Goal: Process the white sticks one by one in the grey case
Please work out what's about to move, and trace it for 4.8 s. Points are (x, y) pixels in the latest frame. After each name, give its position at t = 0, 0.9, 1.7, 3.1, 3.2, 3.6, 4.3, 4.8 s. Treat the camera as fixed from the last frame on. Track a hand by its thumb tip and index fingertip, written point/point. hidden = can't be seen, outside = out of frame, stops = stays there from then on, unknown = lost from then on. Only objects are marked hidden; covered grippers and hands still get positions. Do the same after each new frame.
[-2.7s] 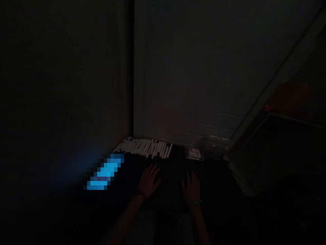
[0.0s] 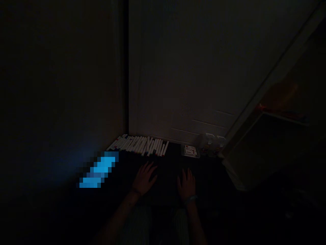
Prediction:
grey plastic case: (191, 150) (187, 153) (183, 166) (163, 178) (162, 178) (164, 180) (164, 188) (165, 188)
left hand: (156, 177)/(157, 168) (155, 175)/(157, 167) (156, 176)/(157, 167) (162, 189)/(162, 169) (162, 186)/(160, 168) (158, 177)/(155, 166) (163, 175)/(164, 173) (163, 176)/(164, 175)
right hand: (179, 179)/(184, 171) (182, 162)/(184, 155) (172, 173)/(177, 164) (167, 190)/(170, 176) (165, 194)/(169, 175) (174, 183)/(176, 173) (178, 178)/(173, 179) (179, 178)/(173, 179)

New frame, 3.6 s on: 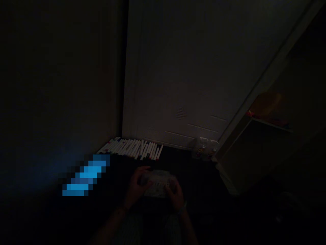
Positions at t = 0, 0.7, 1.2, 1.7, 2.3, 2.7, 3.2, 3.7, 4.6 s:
grey plastic case: (157, 184) (157, 193) (158, 192) (158, 193) (156, 184) (160, 186) (161, 189) stops
left hand: (151, 180)/(148, 169) (156, 179)/(157, 177) (157, 179)/(157, 178) (156, 180)/(157, 179) (147, 170)/(149, 170) (152, 175)/(154, 175) (152, 176)/(153, 180) (150, 181)/(151, 186) (149, 178)/(150, 185)
right hand: (167, 187)/(169, 177) (171, 182)/(166, 183) (173, 181)/(167, 183) (173, 180)/(167, 185) (168, 182)/(170, 173) (175, 181)/(173, 174) (176, 180)/(172, 175) (175, 180)/(170, 177) (175, 180)/(170, 177)

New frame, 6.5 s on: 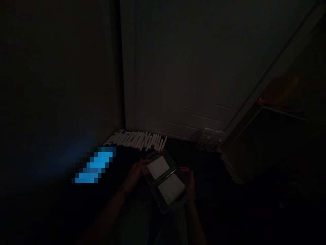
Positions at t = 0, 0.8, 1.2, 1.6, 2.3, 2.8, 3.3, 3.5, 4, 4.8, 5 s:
grey plastic case: (165, 178) (164, 167) (166, 168) (166, 169) (165, 169) (167, 170) stops
left hand: (144, 160)/(151, 161) (142, 160)/(146, 158) (141, 161)/(142, 155) (145, 163)/(148, 157) (147, 163)/(148, 156) (150, 164)/(150, 159) (151, 165)/(150, 163) (152, 167)/(154, 160) (155, 171)/(155, 162) (157, 173)/(157, 162) (159, 173)/(160, 163)

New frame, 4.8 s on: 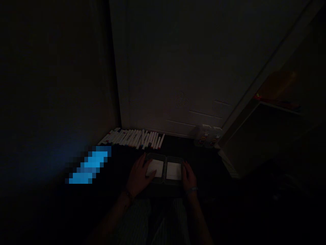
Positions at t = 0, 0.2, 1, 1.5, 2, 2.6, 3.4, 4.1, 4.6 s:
left hand: (154, 171)/(153, 160) (156, 171)/(157, 161) (164, 172)/(163, 160) (164, 172)/(163, 160) (164, 169)/(163, 157) (164, 167)/(163, 156) (166, 168)/(166, 157) stops
right hand: (185, 170)/(184, 163) (186, 170)/(185, 162) (171, 170)/(173, 160) (170, 167)/(174, 157) stops

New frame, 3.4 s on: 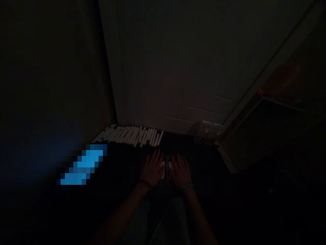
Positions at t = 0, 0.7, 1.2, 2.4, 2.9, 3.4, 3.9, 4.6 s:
grey plastic case: (167, 169) (167, 169) (167, 170) (172, 169) (175, 167) stops
left hand: (165, 166)/(165, 155) (165, 167)/(165, 155) (165, 167)/(164, 155) (152, 163)/(152, 152) (155, 163)/(156, 154) stops

